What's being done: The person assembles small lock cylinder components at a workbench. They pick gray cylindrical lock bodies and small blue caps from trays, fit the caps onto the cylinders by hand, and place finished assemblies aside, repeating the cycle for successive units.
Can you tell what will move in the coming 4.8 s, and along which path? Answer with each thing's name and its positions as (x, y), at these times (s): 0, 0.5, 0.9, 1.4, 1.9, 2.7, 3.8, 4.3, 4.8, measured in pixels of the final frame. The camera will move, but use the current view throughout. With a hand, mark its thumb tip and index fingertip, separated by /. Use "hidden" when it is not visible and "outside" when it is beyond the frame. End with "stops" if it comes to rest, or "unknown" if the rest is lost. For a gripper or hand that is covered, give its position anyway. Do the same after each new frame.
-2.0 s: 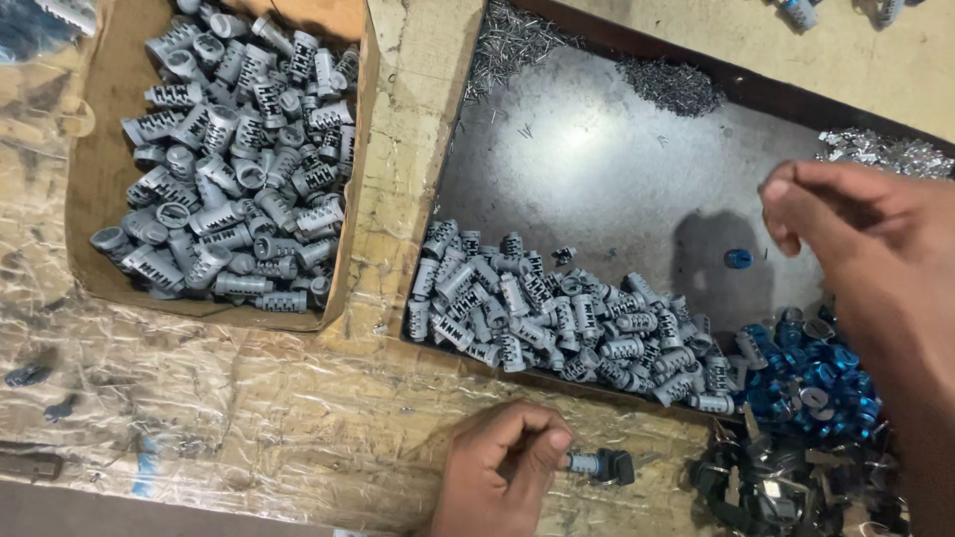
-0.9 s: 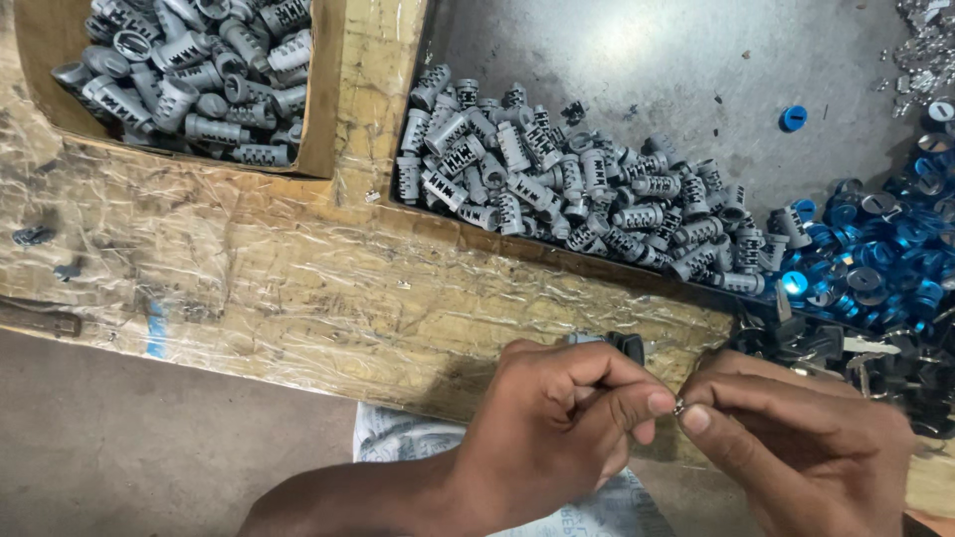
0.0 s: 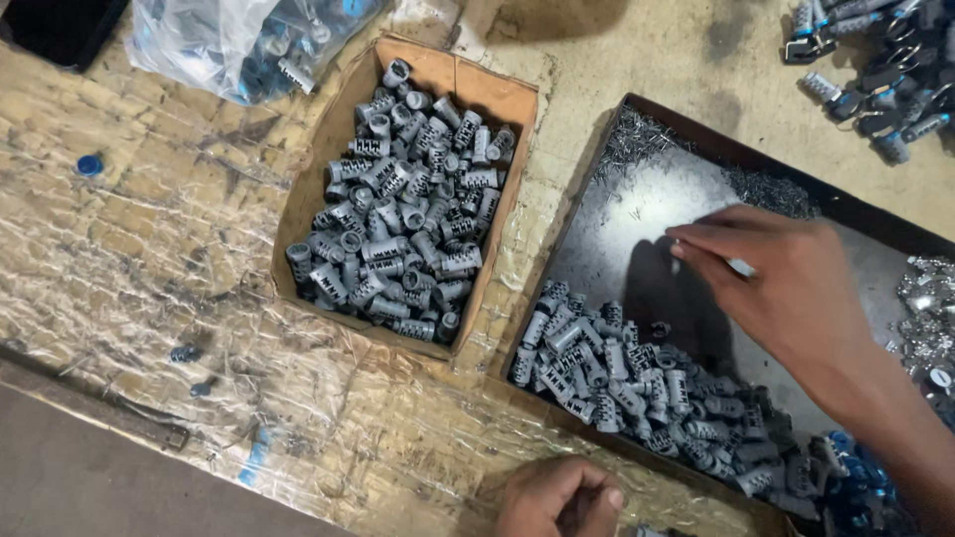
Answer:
tiny metal pin: hidden hidden hidden hidden (623, 198) outside hidden hidden hidden
left hand: (618, 489)/(609, 498) (609, 480)/(600, 486) (597, 457)/(594, 469) (600, 457)/(594, 468) (594, 455)/(593, 467) outside outside (609, 503)/(616, 511) (613, 499)/(621, 511)
right hand: (678, 258)/(673, 235) (647, 220)/(644, 210) (652, 221)/(641, 215) (669, 209)/(625, 188) (643, 209)/(636, 193) outside outside/(678, 527) (745, 387)/(765, 348) (781, 338)/(789, 310)

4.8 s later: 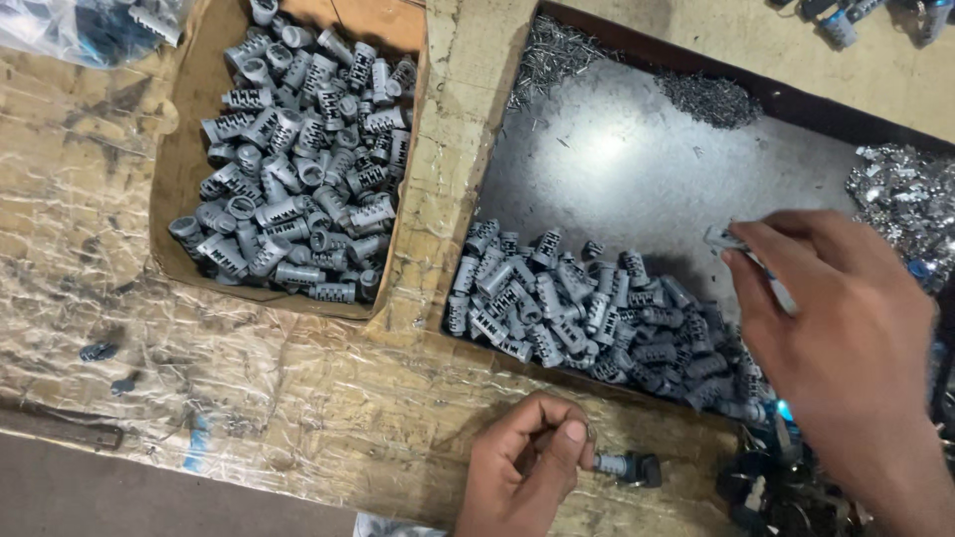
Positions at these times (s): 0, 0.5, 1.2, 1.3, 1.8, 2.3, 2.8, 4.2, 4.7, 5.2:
small blue cap: (771, 268) (771, 268) (771, 268) (771, 268) (771, 268) (771, 268) (771, 268) (594, 507) (582, 476) (580, 493)
gray lock cylinder body: (731, 243) (687, 496) (693, 499) (690, 498) (679, 509) (662, 519) (588, 449) (586, 512) (580, 488) (573, 500)
black-headed keys on a ring: hidden hidden hidden hidden hidden hidden hidden hidden (685, 463) (618, 492)
left hand: (576, 428)/(585, 439) (671, 484)/(675, 512) (680, 505)/(674, 509) (683, 501)/(673, 506) (684, 502)/(658, 502) outside/(673, 513) (579, 444)/(579, 439) (604, 509)/(602, 490) (573, 483)/(596, 480) (587, 497)/(585, 479)
right hand: (718, 244)/(725, 214) (697, 511)/(716, 468) (704, 506)/(693, 458) (725, 511)/(699, 454) (696, 516)/(685, 465) outside/(628, 463) (767, 353)/(779, 318) (656, 517)/(654, 491) (683, 486)/(691, 452) (619, 502)/(630, 498)

